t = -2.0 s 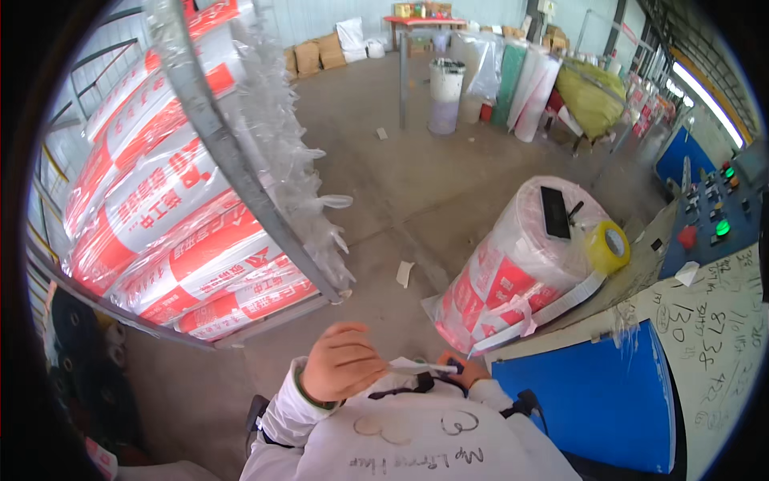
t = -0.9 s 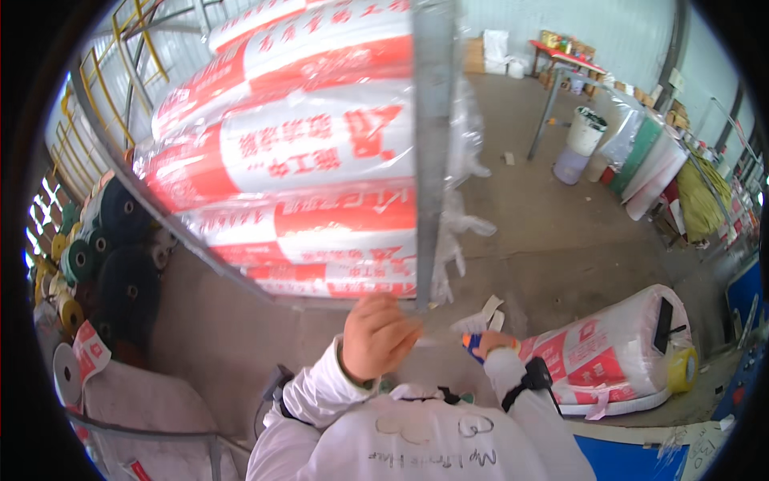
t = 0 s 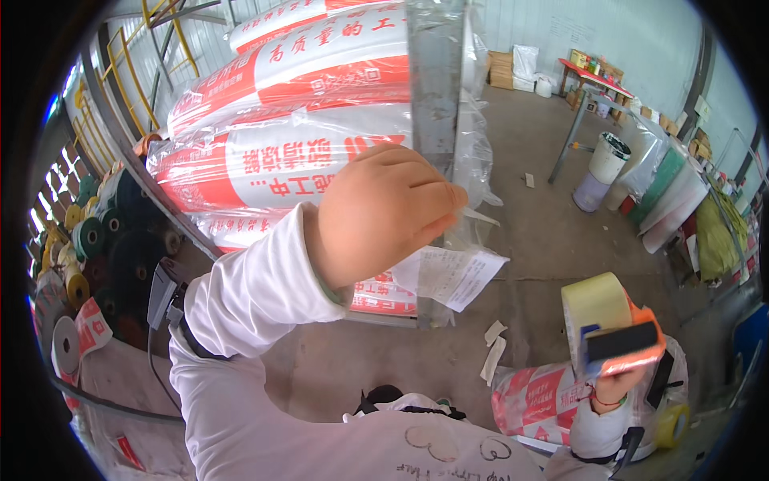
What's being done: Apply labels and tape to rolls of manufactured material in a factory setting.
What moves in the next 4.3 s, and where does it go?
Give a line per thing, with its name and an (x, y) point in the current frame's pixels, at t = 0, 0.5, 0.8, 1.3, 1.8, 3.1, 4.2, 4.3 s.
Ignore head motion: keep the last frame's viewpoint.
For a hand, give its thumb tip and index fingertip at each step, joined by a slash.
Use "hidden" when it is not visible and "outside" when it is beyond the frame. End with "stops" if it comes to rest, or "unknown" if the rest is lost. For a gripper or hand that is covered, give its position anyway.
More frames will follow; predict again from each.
white printed paper slip: (451, 274) (451, 247) (418, 213) (410, 255) (439, 183) stops
orange and blue tape dispenser with clear tape: (610, 327) (458, 337) (420, 266) (408, 197) (415, 167) (486, 344) (425, 372) (423, 371)
left hand: (445, 216)/(455, 201) (461, 158)/(465, 153) (444, 134)/(446, 127) (440, 112)/(442, 100) (408, 39)/(416, 14) (405, 287)/(412, 270) (437, 381)/(449, 359) (435, 373)/(440, 348)
right hand: (606, 349)/(624, 304) (489, 366)/(502, 347) (425, 322)/(463, 270) (430, 239)/(447, 186) (439, 216)/(452, 163) (486, 368)/(499, 340) (432, 412)/(460, 371) (430, 408)/(457, 368)

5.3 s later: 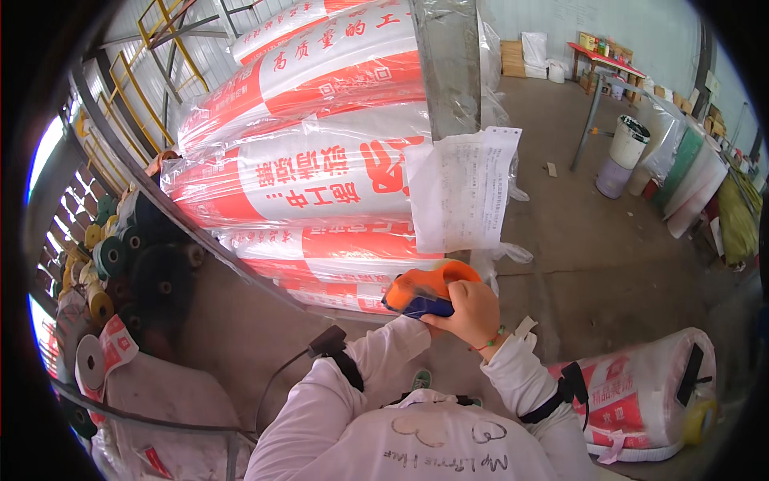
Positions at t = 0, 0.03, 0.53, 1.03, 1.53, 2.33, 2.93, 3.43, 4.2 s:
white printed paper slip: (460, 192) (460, 192) (460, 192) (460, 192) (460, 192) (460, 192) (463, 184) (446, 182) (446, 182)
orange and blue tape dispenser with clear tape: (427, 291) (425, 290) (430, 278) (452, 295) (456, 301) (545, 42) (573, 70) (489, 255) (450, 312)
left hand: (448, 280)/(457, 267) (448, 278)/(456, 266) (447, 288)/(452, 281) (391, 352)/(398, 350) (404, 359)/(406, 351) (394, 297)/(391, 278) (421, 223)/(416, 219) (364, 251)/(364, 242) (305, 278)/(298, 247)
right hand: (427, 318)/(452, 295) (428, 316)/(452, 294) (431, 304)/(451, 283) (457, 321)/(466, 299) (461, 326)/(474, 305) (570, 64)/(572, 10) (605, 91)/(595, 69) (498, 308)/(515, 242) (451, 334)/(467, 312)

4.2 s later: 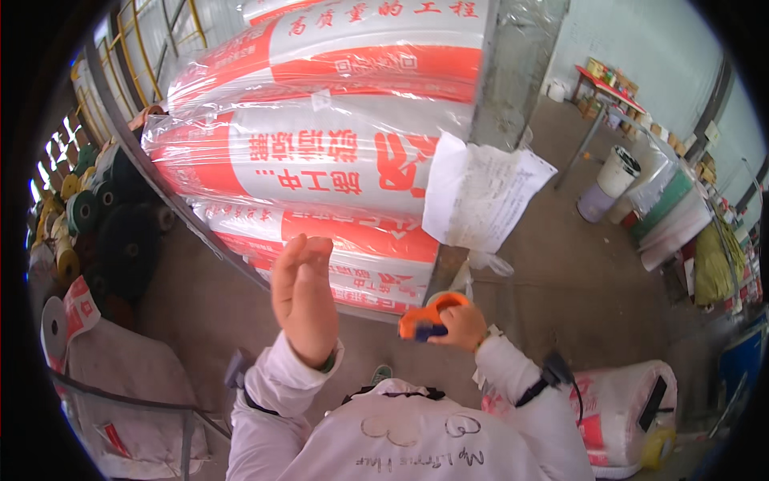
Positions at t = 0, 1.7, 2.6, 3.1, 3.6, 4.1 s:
orange and blue tape dispenser with clear tape: (433, 317) (423, 300) (650, 284) (603, 171) (445, 271) (425, 295)
right hand: (432, 341)/(449, 320) (424, 337)/(451, 308) (657, 343)/(662, 260) (625, 200)/(625, 180) (440, 303)/(460, 271) (423, 320)/(447, 302)

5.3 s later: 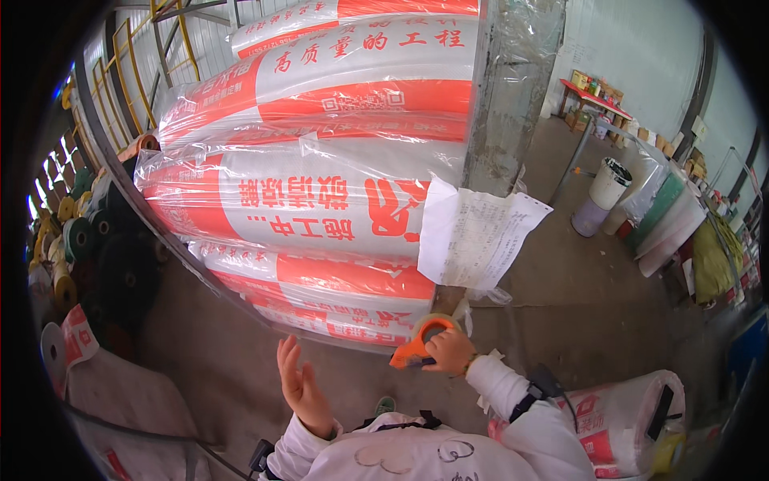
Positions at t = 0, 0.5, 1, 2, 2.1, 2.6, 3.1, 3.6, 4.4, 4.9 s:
orange and blue tape dispenser with clear tape: (423, 343) (426, 352) (656, 32) (599, 435) (602, 445) (623, 389) (664, 327) (609, 208) (533, 221) (528, 222)
left hand: (309, 365)/(300, 347) (309, 373)/(303, 351) (343, 359)/(346, 341) (437, 400)/(450, 396) (460, 408)/(473, 404) (597, 414)/(616, 387) (652, 346)/(659, 335) (605, 226)/(608, 211) (551, 225)/(540, 222) (548, 232)/(534, 229)
right hand: (423, 370)/(436, 351) (433, 377)/(447, 350) (703, 55)/(681, 34) (588, 422)/(603, 398) (592, 433)/(604, 411) (616, 409)/(624, 395) (662, 324)/(661, 318) (625, 214)/(618, 212) (457, 161)/(452, 148) (489, 158)/(488, 152)

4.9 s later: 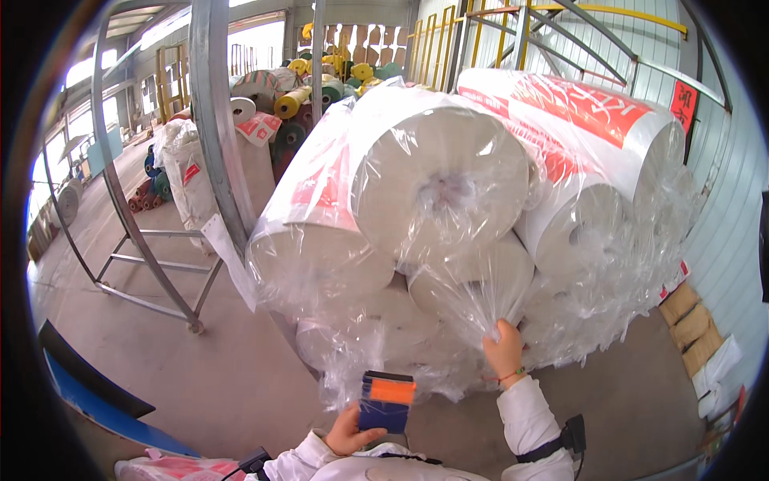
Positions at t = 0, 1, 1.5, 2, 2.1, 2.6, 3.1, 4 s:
orange and blue tape dispenser with clear tape: (386, 400) (426, 387) (485, 398) (519, 405) (507, 418) (391, 471) (316, 449) (181, 346)
left hand: (380, 432)/(381, 412) (413, 412)/(421, 396) (487, 421)/(487, 408) (514, 434)/(519, 414) (503, 444)/(508, 425) outside outside/(300, 477) (165, 349)/(163, 345)
right hand: (485, 336)/(495, 333) (566, 222)/(580, 194) (570, 356)/(576, 336) (530, 428)/(526, 403) (512, 443)/(507, 417) outside/(408, 473) (337, 463)/(336, 449) (199, 372)/(196, 353)

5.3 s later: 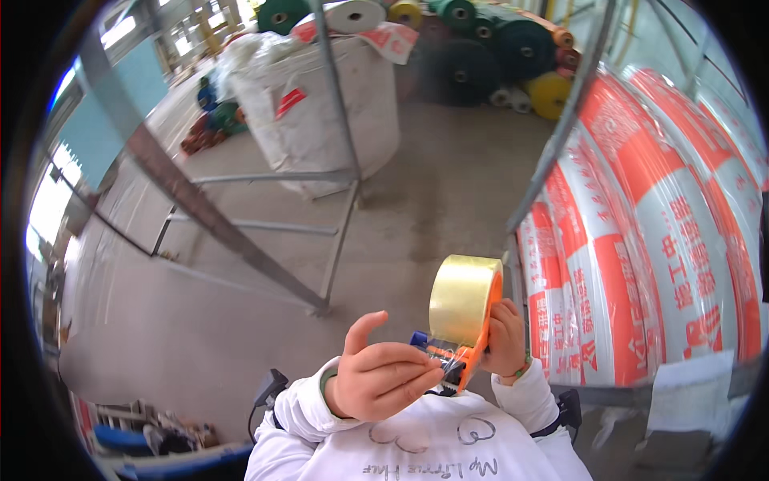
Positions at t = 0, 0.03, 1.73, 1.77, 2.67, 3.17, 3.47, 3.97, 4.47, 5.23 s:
orange and blue tape dispenser with clear tape: (459, 322) (464, 322) (690, 406) (689, 405) (496, 353) (231, 329) (183, 336) (200, 310) (175, 299) (152, 288)
left hand: (428, 368)/(435, 371) (424, 365)/(431, 367) (543, 380)/(557, 395) (543, 381)/(555, 397) (409, 373)/(419, 353) (223, 361)/(207, 344) (178, 352)/(158, 346) (127, 355)/(116, 350) (151, 356)/(150, 353) (138, 374)/(138, 374)
right hand: (462, 343)/(480, 321) (464, 343)/(484, 322) (671, 420)/(693, 423) (672, 422)/(695, 420) (482, 379)/(509, 370) (252, 356)/(251, 330) (208, 347)/(201, 330) (193, 309)/(199, 310) (191, 302)/(191, 298) (150, 293)/(153, 289)

